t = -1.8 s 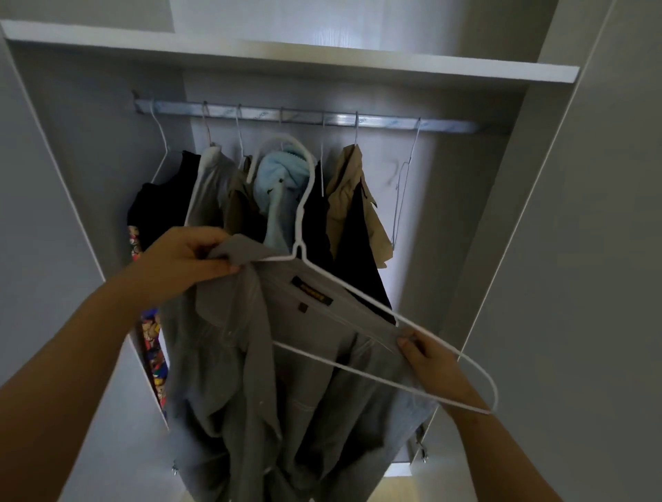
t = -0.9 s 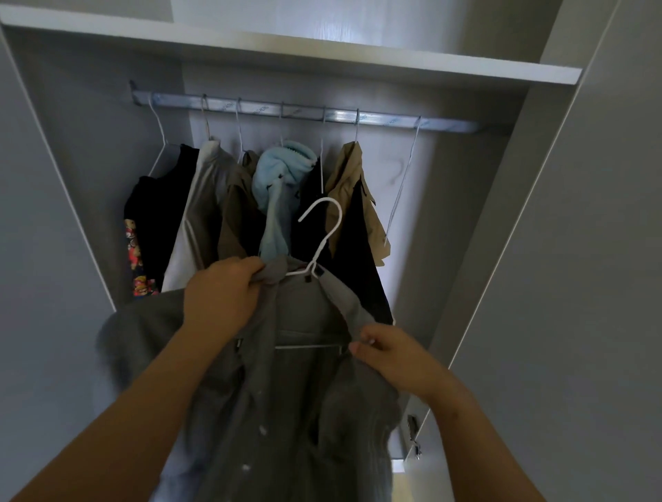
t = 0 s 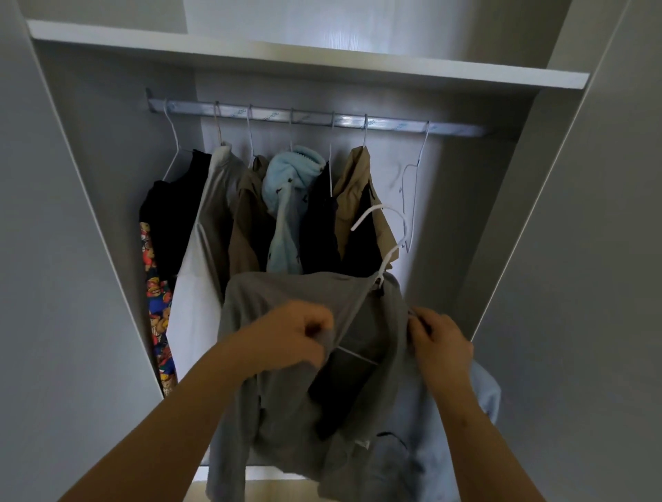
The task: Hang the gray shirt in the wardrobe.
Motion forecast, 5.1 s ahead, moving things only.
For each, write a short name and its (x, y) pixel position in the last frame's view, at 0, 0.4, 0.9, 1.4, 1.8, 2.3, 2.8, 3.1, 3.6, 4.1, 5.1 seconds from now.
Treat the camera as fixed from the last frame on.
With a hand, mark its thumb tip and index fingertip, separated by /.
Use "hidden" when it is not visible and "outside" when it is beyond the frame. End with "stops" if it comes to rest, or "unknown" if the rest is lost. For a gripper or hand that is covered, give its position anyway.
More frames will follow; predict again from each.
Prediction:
gray shirt: (346, 398) (351, 404) (361, 417) (353, 406) (369, 395) (380, 401) (442, 423) (463, 418) (421, 310) (404, 226) (397, 253)
white wire hanger: (372, 305) (361, 322) (382, 334) (380, 314) (440, 314) (447, 328) (522, 351) (517, 330) (430, 212) (418, 128) (397, 145)
left hand: (325, 355)/(322, 344) (353, 296)/(347, 296) (362, 305)/(373, 302) (364, 292)/(371, 290) (342, 302)/(341, 292) (340, 280)/(343, 282) (427, 297)/(426, 302) (432, 283)/(432, 292) (390, 201)/(394, 204) (373, 182)/(376, 166) (368, 213)/(371, 193)
right hand: (412, 312)/(401, 309) (396, 324)/(387, 322) (395, 291)/(385, 303) (409, 286)/(403, 300) (462, 281)/(454, 320) (461, 301)/(452, 333) (545, 352)/(538, 371) (526, 349)/(531, 366) (436, 246)/(430, 243) (418, 164)/(410, 162) (409, 210)/(401, 213)

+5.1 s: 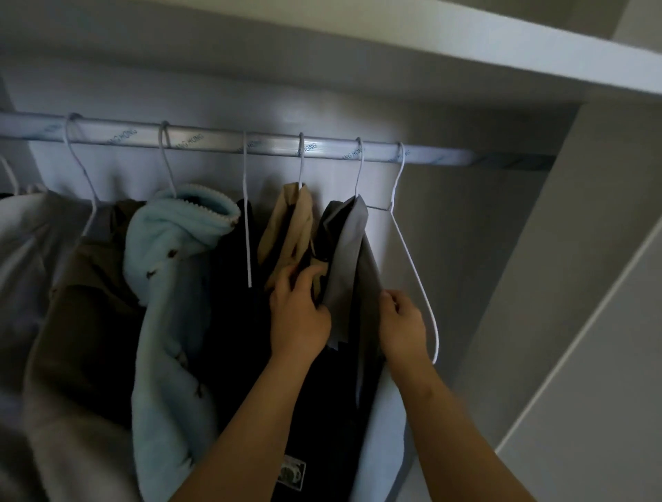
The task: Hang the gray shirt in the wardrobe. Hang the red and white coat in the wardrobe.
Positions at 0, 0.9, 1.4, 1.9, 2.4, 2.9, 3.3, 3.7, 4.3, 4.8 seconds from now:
gray shirt: (364, 331) (389, 383) stops
left hand: (318, 301)/(321, 265) outside unknown
right hand: (386, 293)/(372, 295) outside unknown

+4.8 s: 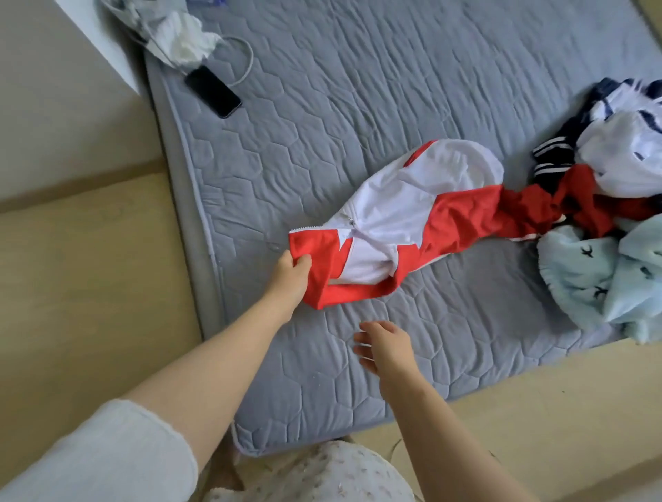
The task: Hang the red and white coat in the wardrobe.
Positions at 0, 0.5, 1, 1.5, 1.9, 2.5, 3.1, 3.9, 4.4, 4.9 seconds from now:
red and white coat: (403, 217) (297, 294) (188, 291) (193, 258) (145, 304) outside outside hidden hidden hidden
left hand: (305, 251)/(311, 250) (59, 271)/(47, 282) outside outside outside unknown
right hand: (363, 328)/(358, 328) (96, 348)/(145, 257) outside outside outside unknown

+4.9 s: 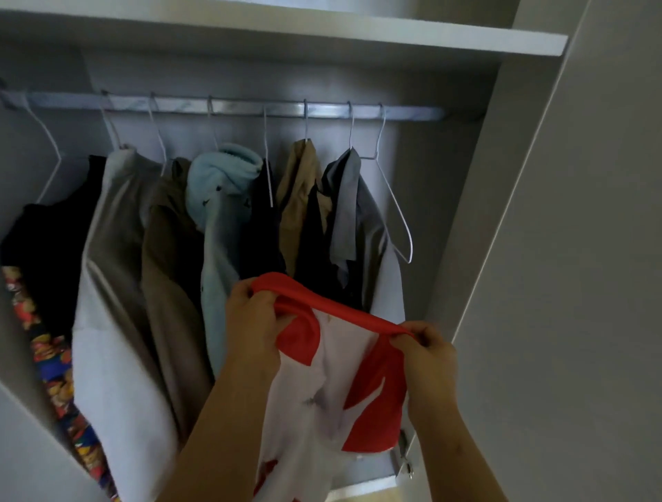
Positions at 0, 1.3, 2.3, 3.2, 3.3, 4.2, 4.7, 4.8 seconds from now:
white wire hanger: (387, 197) (387, 173) (456, 269) (359, 464) (341, 465) outside outside outside
red and white coat: (326, 383) (346, 289) outside outside outside outside outside outside
left hand: (268, 288)/(272, 278) (296, 232)/(298, 215) (322, 361)/(339, 338) outside outside outside outside outside/(42, 493)
right hand: (394, 342)/(391, 329) (409, 205)/(401, 205) (511, 433)/outside outside outside outside outside outside

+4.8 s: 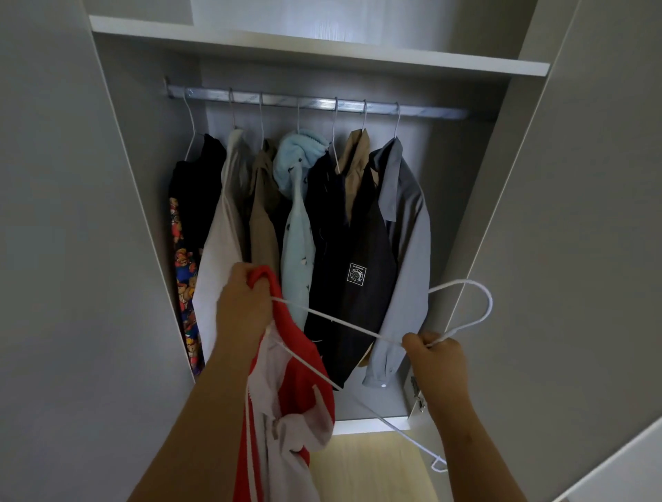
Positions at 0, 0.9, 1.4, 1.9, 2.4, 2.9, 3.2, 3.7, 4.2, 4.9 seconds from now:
white wire hanger: (378, 357) (400, 347) (382, 279) (298, 287) (296, 313) (279, 330) (254, 330) (276, 326) (299, 319) (353, 326)
red and white coat: (284, 398) (317, 395) (305, 378) (271, 388) (279, 402) (278, 409) (273, 420) (272, 419) (300, 403) (348, 414)
left hand: (259, 273)/(266, 268) (363, 308)/(353, 299) (320, 249)/(318, 247) (248, 268)/(253, 248) (247, 290)/(259, 294) (255, 284)/(261, 300) (236, 292)/(241, 306) (280, 308)/(279, 307) (307, 302)/(313, 298) (332, 340)/(326, 341)
right hand: (407, 338)/(416, 362) (377, 298)/(378, 313) (360, 368)/(365, 358) (371, 340)/(366, 342) (439, 315)/(400, 339) (386, 340)/(391, 349) (390, 341)/(379, 353) (387, 312)/(395, 315) (386, 303)/(378, 312) (412, 307)/(400, 332)

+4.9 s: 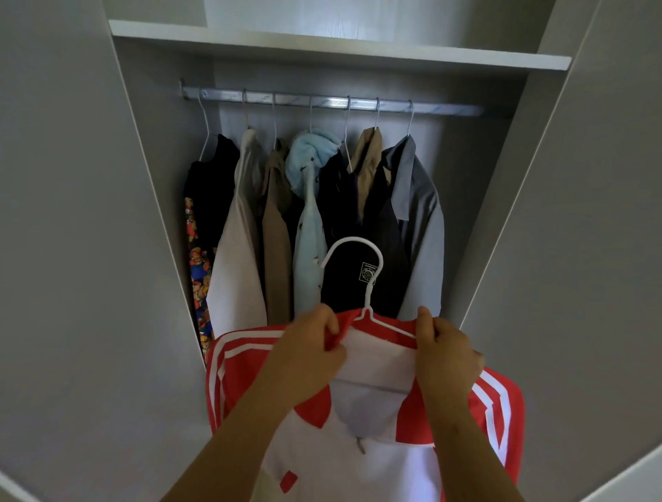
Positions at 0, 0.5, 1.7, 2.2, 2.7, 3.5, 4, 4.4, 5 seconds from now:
gray shirt: (420, 228) (420, 228) (420, 228) (420, 228) (420, 228) (416, 215) (419, 205) (416, 204) (416, 209)
white wire hanger: (367, 326) (397, 326) (418, 329) (497, 375) (559, 369) (484, 189) (467, 119) (450, 136) (452, 135)
red and white coat: (362, 414) (367, 418) (382, 427) (457, 459) (537, 445) (461, 242) (456, 192) (448, 202) (442, 207)
left hand: (347, 340)/(341, 340) (371, 313)/(347, 334) (379, 322)/(396, 305) (431, 329)/(443, 315) (467, 311)/(489, 308) (434, 180)/(440, 176) (428, 157)/(427, 141) (424, 164)/(420, 155) (431, 192)/(428, 185)
right hand: (427, 307)/(415, 332) (429, 299)/(415, 332) (442, 308)/(432, 335) (513, 377)/(512, 410) (576, 390)/(569, 418) (493, 207)/(483, 222) (471, 132)/(468, 141) (452, 155)/(452, 159) (447, 191)/(454, 187)

